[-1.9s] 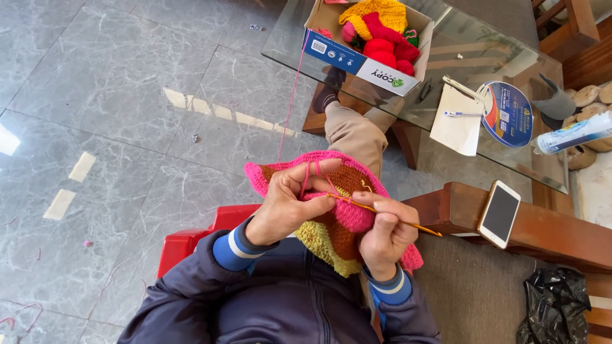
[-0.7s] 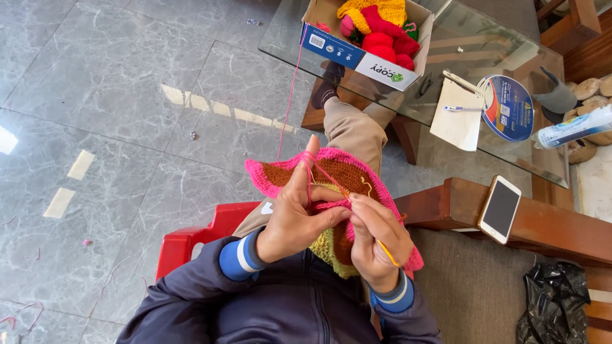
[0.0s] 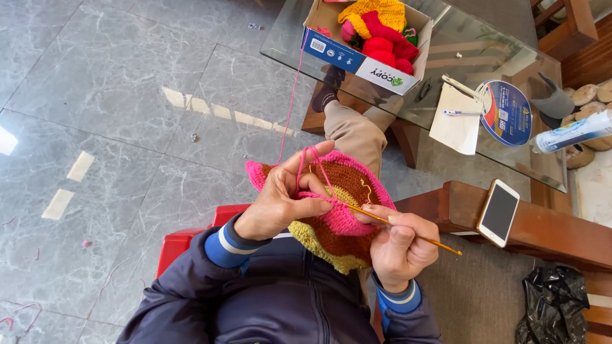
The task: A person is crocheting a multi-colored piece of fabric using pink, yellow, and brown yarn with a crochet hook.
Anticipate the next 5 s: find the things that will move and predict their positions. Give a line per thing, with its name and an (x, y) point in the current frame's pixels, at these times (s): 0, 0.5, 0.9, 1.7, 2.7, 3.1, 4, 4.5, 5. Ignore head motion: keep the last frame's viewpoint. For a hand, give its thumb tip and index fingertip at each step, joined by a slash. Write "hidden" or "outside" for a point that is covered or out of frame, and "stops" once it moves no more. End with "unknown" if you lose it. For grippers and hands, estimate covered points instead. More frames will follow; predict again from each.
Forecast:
pink, brown and yellow crochet piece: (333, 208) (339, 206) (339, 207) (335, 209) (340, 196) (374, 180) (334, 187) (336, 190) (340, 186)
orange crochet hook: (400, 227) (364, 219) (377, 229) (394, 240) (397, 144) (500, 191) (375, 198) (402, 200) (374, 204)
left hand: (332, 205)/(330, 142) (350, 227)/(336, 153) (339, 217)/(332, 150) (327, 213)/(344, 167) (333, 155)/(341, 128) (362, 183)/(390, 140) (341, 203)/(340, 154) (343, 210)/(353, 167) (356, 215)/(354, 160)
right hand: (406, 227)/(398, 218) (357, 217)/(354, 208) (362, 231)/(359, 216) (397, 244)/(388, 230) (410, 131)/(401, 138) (480, 192)/(463, 189) (373, 197)/(369, 187) (416, 193)/(402, 195) (371, 204)/(365, 198)

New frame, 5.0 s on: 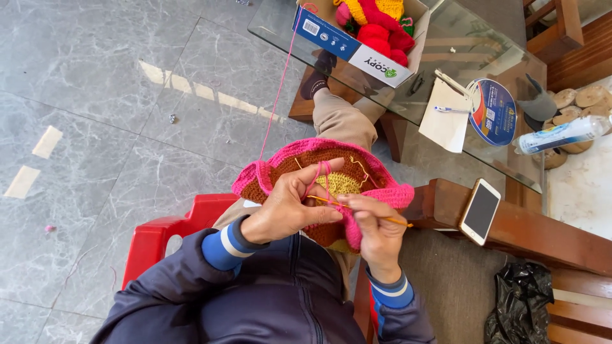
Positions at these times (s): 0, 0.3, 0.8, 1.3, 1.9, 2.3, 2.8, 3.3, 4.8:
orange crochet hook: (361, 210) (375, 202) (383, 205) (368, 233) (379, 252) (365, 213) (383, 219) (377, 224) (376, 219)
left hand: (342, 221)/(343, 162) (337, 218)/(350, 168) (330, 219)/(349, 177) (331, 208)/(341, 169) (326, 209)/(335, 191) (340, 222)/(344, 198) (312, 184)/(298, 208) (339, 225)/(320, 137) (340, 230)/(344, 164)
right hand: (359, 210)/(352, 203) (389, 199)/(374, 197) (398, 201)/(386, 202) (363, 232)/(352, 219) (374, 252)/(358, 224) (372, 215)/(359, 208) (392, 205)/(377, 210) (386, 231)/(377, 221) (392, 224)/(375, 216)

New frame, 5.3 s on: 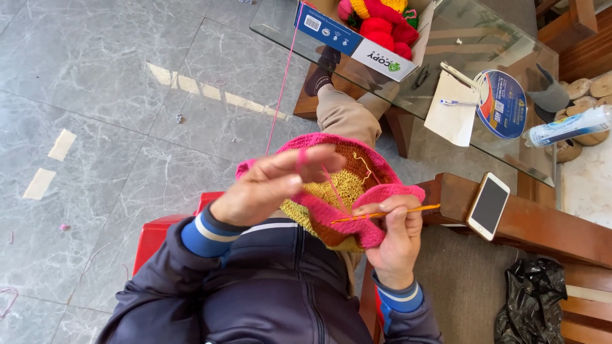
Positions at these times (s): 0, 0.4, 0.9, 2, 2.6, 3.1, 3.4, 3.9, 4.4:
orange crochet hook: (385, 214) (372, 231) (379, 227) (390, 253) (392, 253) (388, 253) (390, 252) (375, 218) (365, 208)
left hand: (302, 193)/(324, 161) (344, 212)/(306, 134) (335, 216)/(321, 133) (329, 213)/(337, 145) (326, 225)/(352, 173) (332, 222)/(347, 156) (329, 219)/(349, 164) (348, 231)/(346, 152) (337, 226)/(342, 154)
right hand: (407, 211)/(389, 209) (370, 233)/(362, 220) (382, 234)/(375, 223) (393, 259)/(385, 244) (396, 257)/(388, 248) (388, 258)/(384, 244) (396, 256)/(386, 245) (381, 219)/(370, 213) (357, 216)/(354, 213)

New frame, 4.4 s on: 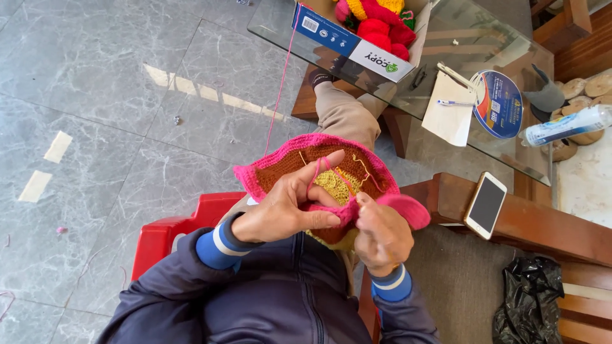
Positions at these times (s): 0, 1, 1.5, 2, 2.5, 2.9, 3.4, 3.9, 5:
orange crochet hook: (365, 206) (351, 225) (365, 215) (391, 211) (362, 230) (362, 220) (394, 226) (352, 225) (390, 239)
left hand: (337, 225)/(341, 154) (336, 212)/(342, 165) (342, 226)/(351, 180) (305, 170)/(300, 196) (343, 208)/(304, 131) (337, 221)/(313, 133) (330, 198)/(323, 136) (340, 217)/(325, 144) (319, 206)/(338, 170)
right hand: (357, 215)/(354, 212) (339, 229)/(342, 225) (372, 217)/(360, 209) (410, 203)/(391, 206) (347, 225)/(350, 212) (354, 231)/(353, 215) (404, 229)/(393, 219) (333, 223)/(338, 215) (391, 242)/(386, 232)

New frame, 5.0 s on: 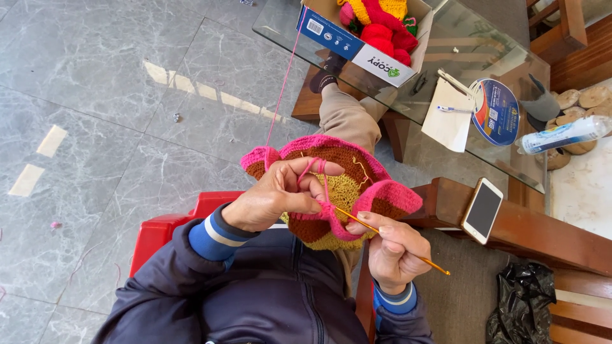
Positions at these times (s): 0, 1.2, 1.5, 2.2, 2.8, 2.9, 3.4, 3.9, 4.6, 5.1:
orange crochet hook: (392, 241) (398, 203) (388, 209) (390, 202) (356, 232) (348, 218) (397, 229) (398, 213) (357, 228) (360, 225)
left hand: (323, 207)/(341, 171) (321, 187)/(311, 195) (329, 231)/(344, 143) (339, 217)/(346, 156) (340, 208)/(337, 150) (340, 209)/(337, 150) (335, 207)/(340, 175) (327, 200)/(328, 199) (348, 222)/(341, 159) (349, 220)/(347, 163)
right hand: (393, 243)/(388, 233) (417, 199)/(400, 201) (398, 206)/(383, 205) (416, 197)/(396, 196) (348, 227)/(348, 216) (337, 214)/(336, 214) (415, 230)/(394, 226) (418, 208)/(397, 212) (343, 220)/(348, 212) (349, 228)/(354, 215)

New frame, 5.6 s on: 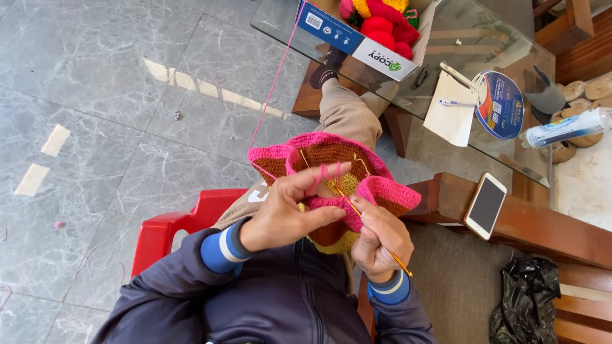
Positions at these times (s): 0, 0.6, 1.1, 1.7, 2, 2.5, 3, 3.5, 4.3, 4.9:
orange crochet hook: (371, 229) (358, 218) (400, 219) (396, 211) (381, 229) (361, 231) (393, 233) (390, 209) (361, 217) (392, 212)
left hand: (345, 215)/(347, 163) (345, 209)/(350, 170) (340, 209)/(343, 176) (300, 186)/(308, 209) (347, 231)/(314, 128) (344, 223)/(320, 138) (330, 218)/(339, 142) (335, 213)/(338, 147) (340, 219)/(338, 145) (330, 216)/(342, 155)
right hand: (363, 232)/(364, 216) (350, 227)/(353, 211) (417, 227)/(398, 218) (417, 207)/(395, 208) (389, 236)/(381, 223) (345, 235)/(350, 223) (399, 237)/(392, 224) (411, 207)/(394, 208) (357, 216)/(356, 208) (409, 208)/(391, 208)

